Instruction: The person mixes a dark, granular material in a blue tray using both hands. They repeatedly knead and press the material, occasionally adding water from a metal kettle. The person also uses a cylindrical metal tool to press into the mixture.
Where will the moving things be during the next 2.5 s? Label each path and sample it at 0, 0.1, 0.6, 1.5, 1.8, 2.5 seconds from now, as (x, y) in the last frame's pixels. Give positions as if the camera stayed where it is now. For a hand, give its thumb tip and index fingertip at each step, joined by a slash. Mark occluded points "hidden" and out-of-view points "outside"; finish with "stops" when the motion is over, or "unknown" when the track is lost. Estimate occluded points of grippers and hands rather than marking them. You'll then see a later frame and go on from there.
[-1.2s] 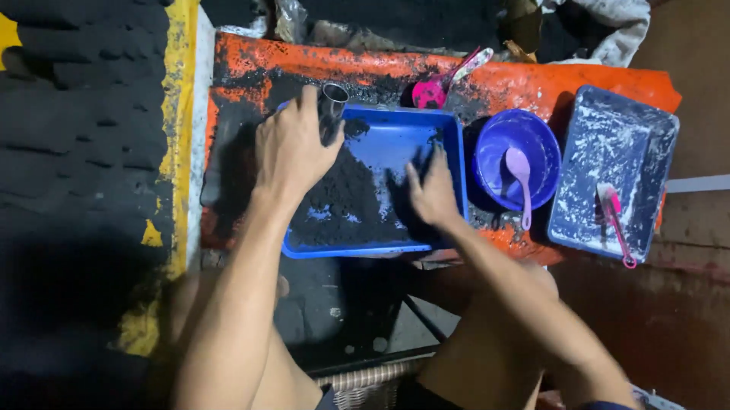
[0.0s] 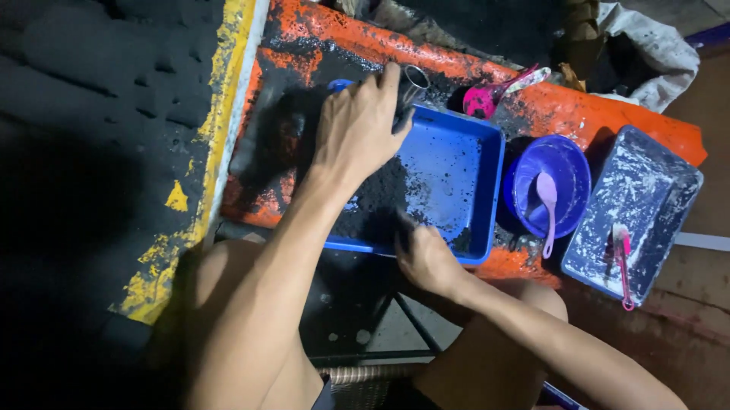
cylindrical metal tube: (408, 92) (407, 91) (410, 76) (410, 87) (472, 157) (479, 154)
pile of dark granular mixture: (376, 205) (377, 202) (367, 198) (396, 175) (450, 169) (502, 165)
left hand: (412, 108)/(392, 73) (410, 110)/(389, 76) (408, 97)/(389, 65) (422, 103)/(401, 73) (471, 172)/(471, 141) (494, 152)/(497, 145)
right hand: (402, 240)/(403, 215) (404, 236)/(411, 190) (368, 238)/(376, 158) (403, 161)/(418, 134) (445, 186)/(463, 152) (469, 166)/(478, 152)

